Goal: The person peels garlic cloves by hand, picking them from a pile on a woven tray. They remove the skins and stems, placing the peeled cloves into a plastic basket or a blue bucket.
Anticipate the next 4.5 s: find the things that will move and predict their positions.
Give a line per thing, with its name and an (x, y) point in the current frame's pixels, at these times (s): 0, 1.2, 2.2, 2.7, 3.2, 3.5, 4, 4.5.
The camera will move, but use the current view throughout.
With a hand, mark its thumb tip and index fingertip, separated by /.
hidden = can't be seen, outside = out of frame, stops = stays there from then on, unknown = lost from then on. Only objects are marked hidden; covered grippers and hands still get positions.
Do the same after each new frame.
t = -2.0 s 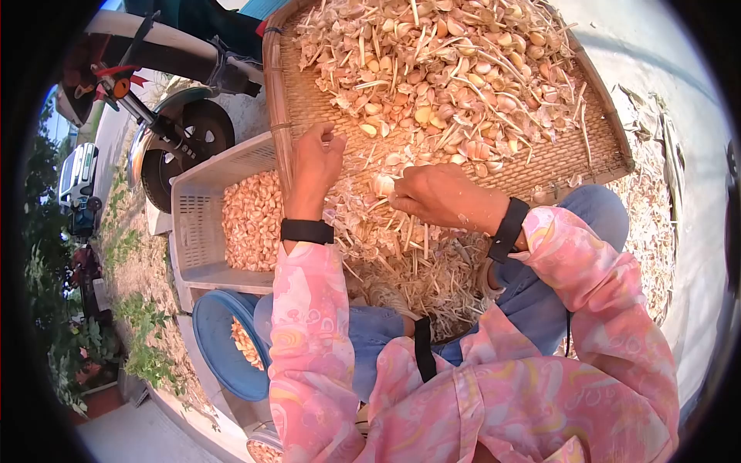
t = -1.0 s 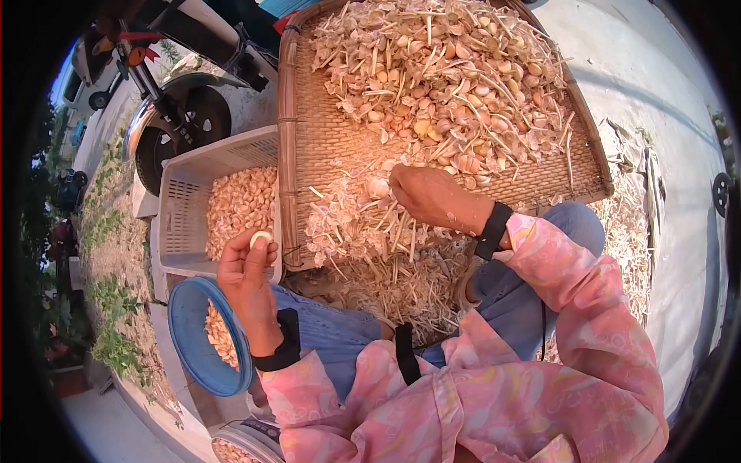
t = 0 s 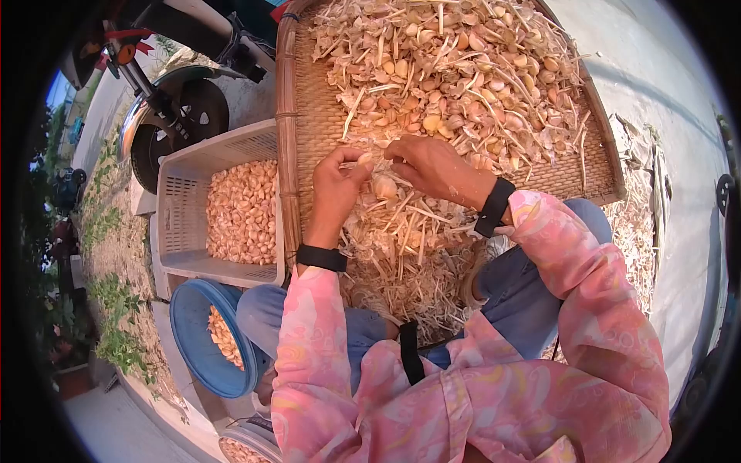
cream garlic clove: (366, 160) (365, 193) (217, 326) hidden hidden hidden hidden hidden
pale garlic clove: hidden hidden hidden hidden hidden hidden (337, 176) (283, 250)
yellowish garlic clove: hidden hidden hidden hidden hidden hidden (349, 169) (290, 202)
left hand: (372, 165)/(367, 158) (354, 179)/(362, 179) (213, 327)/(216, 322) (314, 251)/(340, 242) (257, 377)/(268, 388) (291, 380)/(293, 383) (281, 295)/(288, 272) (276, 255)/(279, 241)
right hand: (399, 167)/(395, 155) (367, 193)/(382, 184) (381, 121)/(374, 117) (351, 194)/(345, 178) (357, 132)/(356, 123) (348, 131)/(352, 120) (342, 185)/(335, 168) (286, 219)/(277, 197)

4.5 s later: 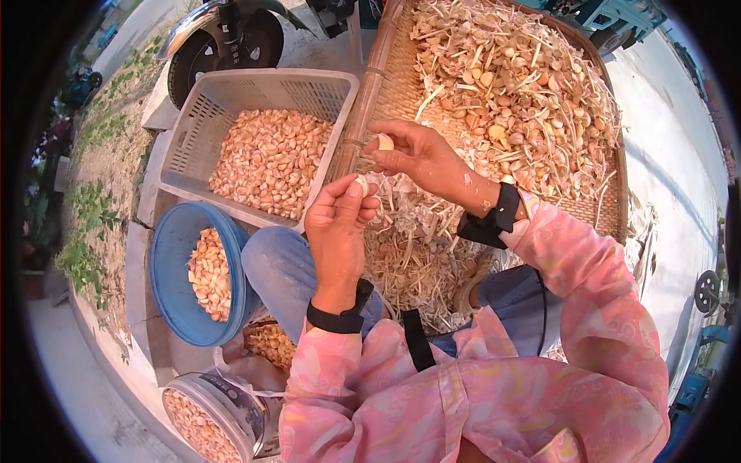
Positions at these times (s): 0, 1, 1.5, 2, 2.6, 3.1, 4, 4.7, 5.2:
pale garlic clove: (361, 185) (353, 233) hidden hidden hidden hidden hidden hidden hidden
slender tan garlic clove: hidden hidden hidden hidden hidden hidden (459, 163) (439, 204) hidden
left hand: (354, 186)/(357, 175) (351, 233)/(351, 228) (234, 227)/(232, 221) (447, 141)/(453, 134) (357, 130)/(357, 126) (406, 137)/(401, 128) (450, 152)/(454, 164) (430, 187)/(446, 184) (271, 140)/(271, 136)
right hand: (377, 156)/(367, 134) (419, 227)/(421, 222) (429, 111)/(427, 107) (495, 133)/(483, 123) (414, 65)/(408, 69) (444, 126)/(438, 116) (474, 155)/(470, 153) (466, 179)/(468, 177) (463, 120)/(456, 115)

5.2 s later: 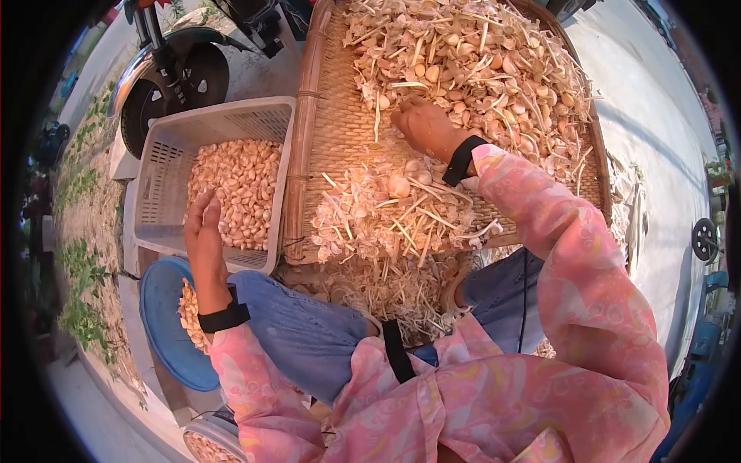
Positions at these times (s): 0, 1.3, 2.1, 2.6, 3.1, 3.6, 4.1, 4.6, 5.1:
white wedge-shaped garlic clove: hidden hidden hidden hidden hidden (434, 161) (443, 150) (451, 141) (458, 133)
left hand: (213, 197)/(215, 190) (215, 290)/(216, 285) (402, 206)/(405, 189) (503, 426)/(550, 398) outside (258, 218)/(253, 205) (434, 128)/(435, 117) (426, 136)/(436, 123) (357, 159)/(360, 145)
right hand: (412, 125)/(403, 121) (407, 199)/(401, 189) (406, 193)/(409, 195) (432, 162)/(436, 159) (410, 172)/(409, 161) (444, 161)/(431, 156) (668, 369)/(657, 371) (680, 379)/(663, 393) (451, 144)/(445, 150)

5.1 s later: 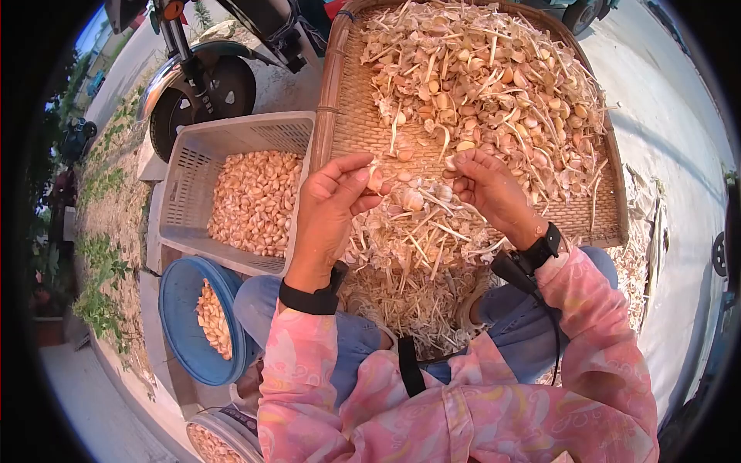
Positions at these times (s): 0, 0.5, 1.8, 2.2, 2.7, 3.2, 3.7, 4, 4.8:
thin pinkish garlic clove: hidden hidden (395, 244) (330, 231) (261, 216) hidden hidden hidden hidden
small cream garlic clove: hidden hidden hidden hidden hidden hidden (400, 186) (342, 231) hidden
left hand: (365, 171)/(370, 158) (207, 326)/(205, 319) (385, 241)/(404, 224) outside (265, 226)/(256, 205) (407, 175)/(406, 171) (397, 187)/(401, 170) (332, 239)/(334, 215) (400, 175)/(405, 165)
right hand: (458, 157)/(454, 164) (390, 143)/(384, 134) (421, 193)/(427, 189) (408, 217)/(402, 204) (423, 199)/(409, 187) (626, 405)/(570, 439) (566, 420)/(562, 402) (406, 208)/(396, 192) (430, 189)/(428, 186)

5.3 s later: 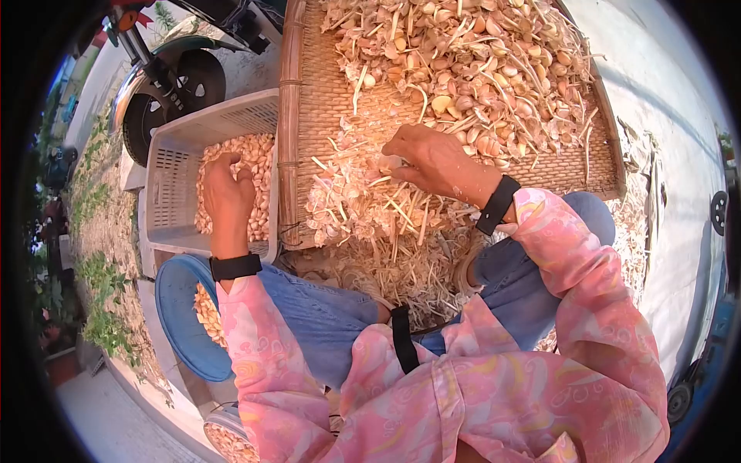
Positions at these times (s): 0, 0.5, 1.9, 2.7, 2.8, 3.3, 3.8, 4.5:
large round garlic clove: (390, 163) (373, 150) (405, 182) (382, 177) (387, 181) (404, 189) (388, 183) hidden
left hand: (249, 163)/(243, 153) (368, 141)/(371, 140) (396, 180)/(398, 185) (369, 168)/(391, 164) (377, 171)/(401, 173) (398, 176)/(413, 167) (372, 169)/(407, 156) outside
right hand: (400, 168)/(394, 152) (383, 169)/(381, 142) (404, 207)/(399, 185) (405, 172)/(409, 169) (404, 178)/(411, 171) (412, 170)/(417, 175) (414, 146)/(409, 167) (400, 158)/(415, 161)

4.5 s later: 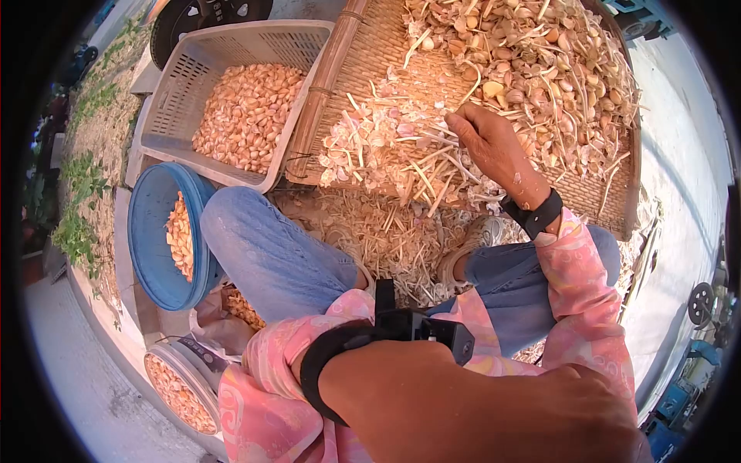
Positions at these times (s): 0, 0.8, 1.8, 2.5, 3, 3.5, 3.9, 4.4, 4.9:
large round garlic clove: hidden hidden hidden (404, 146) (385, 163) (419, 172) (434, 189) (425, 192) (431, 185)
right hand: (449, 118)/(460, 129) (442, 130)/(452, 136) (432, 141)/(445, 143) (450, 132)/(448, 125) (446, 155)/(441, 138) (440, 178)/(434, 165) (446, 186)/(451, 176) (438, 195)/(435, 192) (438, 186)/(436, 185)

